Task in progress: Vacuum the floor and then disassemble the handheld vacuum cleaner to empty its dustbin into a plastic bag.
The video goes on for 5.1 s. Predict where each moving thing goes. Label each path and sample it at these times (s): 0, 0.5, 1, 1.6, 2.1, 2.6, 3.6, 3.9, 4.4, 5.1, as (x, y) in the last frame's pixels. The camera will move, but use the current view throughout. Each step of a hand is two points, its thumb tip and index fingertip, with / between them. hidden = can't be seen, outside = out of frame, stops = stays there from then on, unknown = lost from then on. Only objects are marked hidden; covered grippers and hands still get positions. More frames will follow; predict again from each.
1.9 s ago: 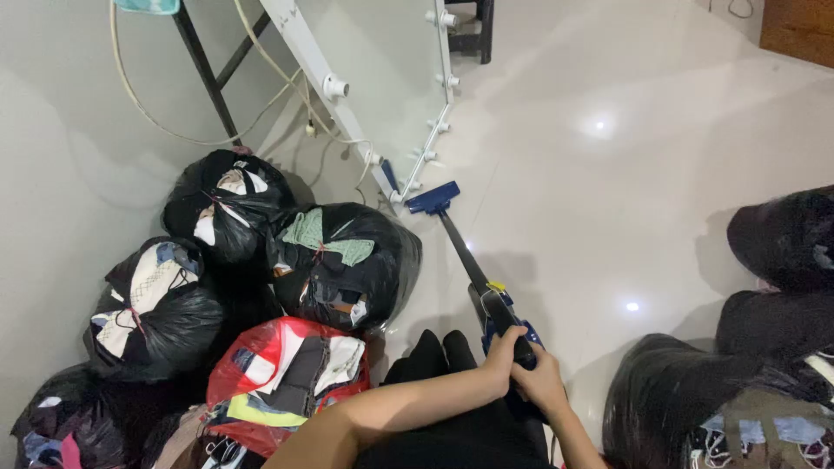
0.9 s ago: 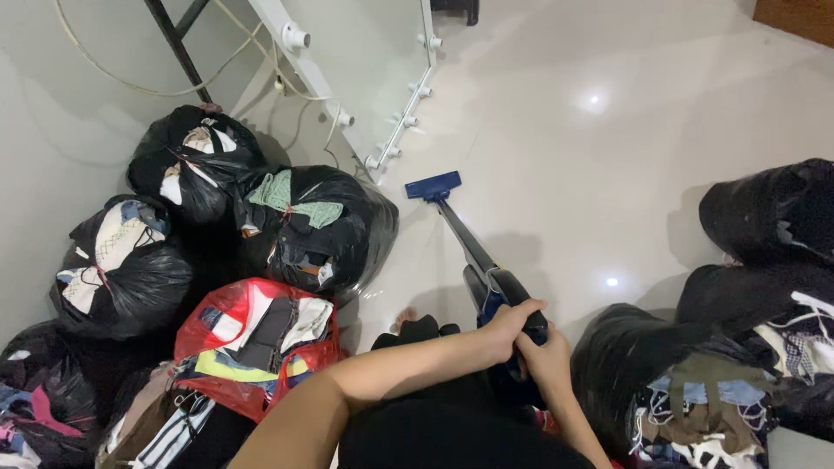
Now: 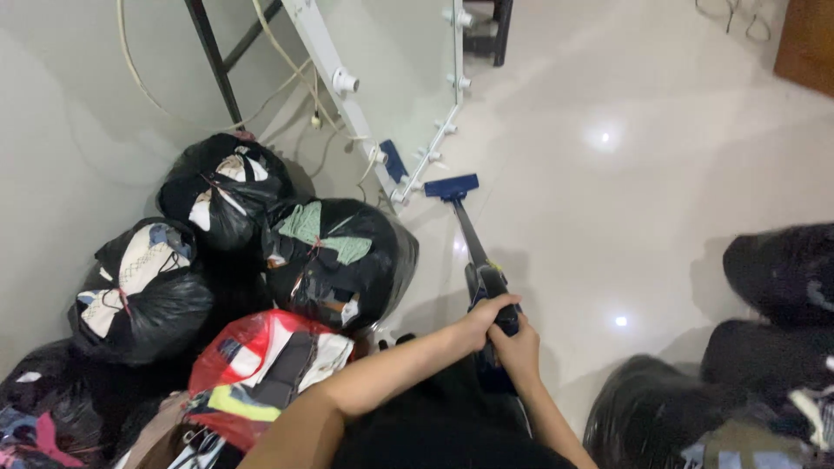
blue stick vacuum cleaner: (485, 275) (535, 250) (557, 240) (586, 224) (616, 222) (606, 221) (601, 222) (595, 215) (596, 210) (626, 212)
left hand: (516, 298)/(516, 311) (571, 263)/(576, 277) (596, 253)/(599, 262) (627, 234)/(631, 242) (662, 235)/(666, 246) (645, 230)/(647, 242) (640, 228)/(647, 238) (628, 222)/(635, 230) (633, 215)/(639, 225) (683, 219)/(689, 238)
right hand: (491, 320)/(502, 321) (559, 295)/(564, 292) (591, 289)/(593, 276) (626, 271)/(625, 263) (664, 264)/(662, 256) (644, 260)/(645, 255) (642, 259)/(643, 255) (626, 253)/(628, 245) (629, 244)/(632, 240) (677, 244)/(685, 251)

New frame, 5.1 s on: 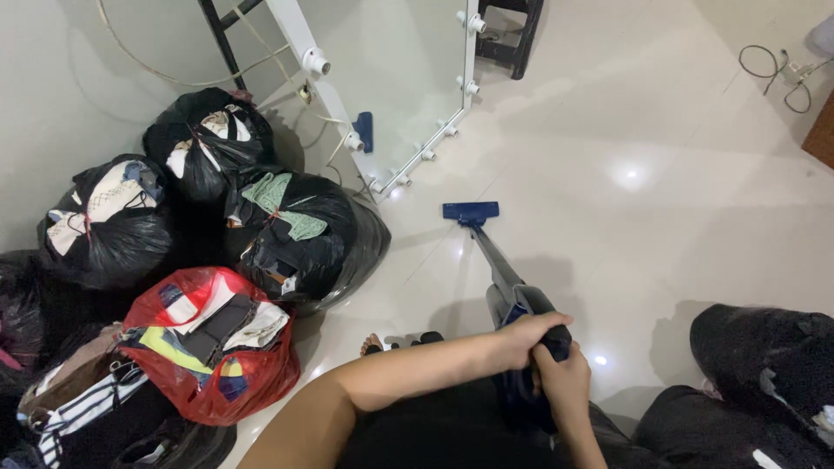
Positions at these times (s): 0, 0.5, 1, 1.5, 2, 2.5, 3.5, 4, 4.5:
blue stick vacuum cleaner: (511, 292) (514, 251) (515, 221) (530, 206) (545, 206) (510, 172) (524, 89) (525, 75) (513, 97)
left hand: (567, 316)/(570, 337) (543, 269)/(547, 282) (543, 243)/(545, 254) (565, 228)/(565, 240) (590, 227)/(587, 243) (533, 195)/(529, 210) (534, 113)/(531, 127) (534, 97)/(531, 110) (526, 122)/(521, 133)
right hand: (536, 344)/(547, 352) (521, 293)/(529, 295) (521, 264)/(529, 265) (544, 244)/(551, 250) (564, 242)/(571, 251) (507, 200)/(513, 207) (510, 111)/(514, 118) (511, 99)/(519, 104) (503, 114)/(509, 121)

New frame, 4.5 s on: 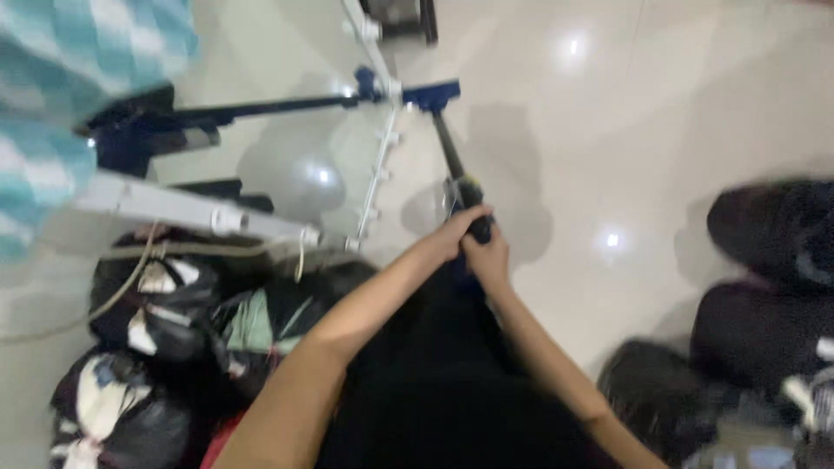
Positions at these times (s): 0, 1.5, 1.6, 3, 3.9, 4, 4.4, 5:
blue stick vacuum cleaner: (463, 191) (453, 337) (453, 323) (476, 193) (442, 460) outside (437, 448) (483, 298)
left hand: (489, 208)/(489, 221) (475, 354)/(473, 365) (474, 342)/(476, 356) (495, 206)/(498, 226) outside outside outside (498, 330)/(497, 353)
right hand: (466, 232)/(474, 228) (441, 390)/(453, 387) (442, 375)/(452, 371) (469, 236)/(480, 232) outside outside outside (456, 351)/(467, 350)

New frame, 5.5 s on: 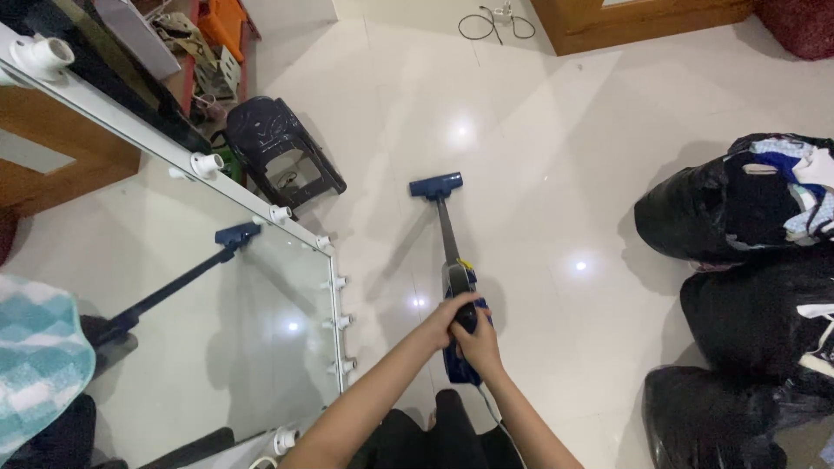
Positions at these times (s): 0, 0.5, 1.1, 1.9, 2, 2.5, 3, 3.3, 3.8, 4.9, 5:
blue stick vacuum cleaner: (456, 275) (463, 276) (525, 456) outside outside (472, 396) (471, 282) (476, 241) (491, 276) outside outside
left hand: (476, 294)/(486, 309) (489, 312)/(482, 303) outside outside outside outside/(503, 468) (496, 345)/(491, 330) (496, 288)/(492, 283) (513, 320)/(494, 288) outside outside
right hand: (452, 322)/(460, 317) (468, 309)/(473, 304) outside outside outside outside/(490, 446) (469, 349)/(480, 327) (469, 295)/(480, 278) (487, 323)/(503, 304) outside outside

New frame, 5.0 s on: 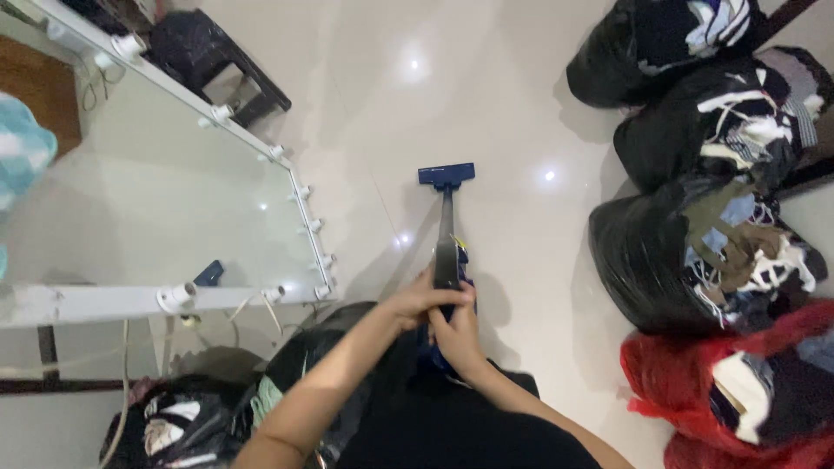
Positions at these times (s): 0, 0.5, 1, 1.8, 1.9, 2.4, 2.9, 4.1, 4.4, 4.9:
blue stick vacuum cleaner: (447, 255) (427, 167) (420, 93) (447, 130) (459, 147) (516, 261) (508, 268) (465, 70) (461, 58) (478, 85)
left hand: (464, 298)/(455, 261) (447, 200)/(434, 175) (427, 109)/(438, 125) (462, 143)/(471, 159) (476, 160)/(483, 175) (539, 263)/(555, 291) (524, 283)/(529, 317) (477, 90)/(484, 105) (472, 67)/(467, 71) (489, 98)/(495, 113)
right hand: (431, 305)/(451, 283) (422, 215)/(437, 204) (413, 129)/(430, 121) (447, 158)/(466, 148) (460, 175)/(480, 164) (516, 296)/(537, 288) (495, 312)/(518, 300) (459, 109)/(475, 97) (457, 95)/(470, 81) (473, 118)/(489, 106)

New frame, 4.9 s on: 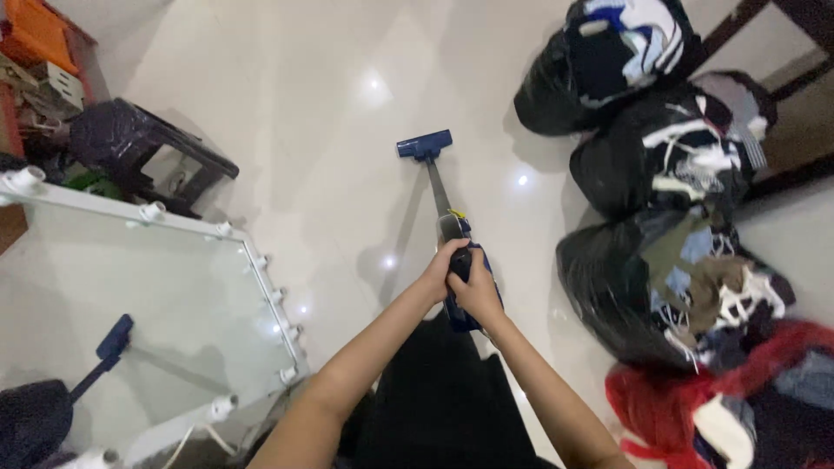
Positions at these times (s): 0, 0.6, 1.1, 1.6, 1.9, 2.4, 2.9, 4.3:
blue stick vacuum cleaner: (451, 228) (494, 411) (494, 453) (518, 351) (510, 269) (505, 194) (502, 190) (474, 394)
left hand: (464, 239)/(472, 250) (503, 400)/(512, 426) (491, 441)/(506, 464) (514, 368)/(521, 380) (513, 295)/(517, 292) (510, 214)/(508, 210) (507, 211)/(505, 204) (467, 392)/(466, 390)
right hand: (450, 273)/(465, 252) (482, 460)/(537, 407) outside/(511, 452) (499, 407)/(535, 372) (496, 326)/(522, 288) (502, 243)/(514, 204) (498, 241)/(510, 202) (422, 436)/(480, 396)

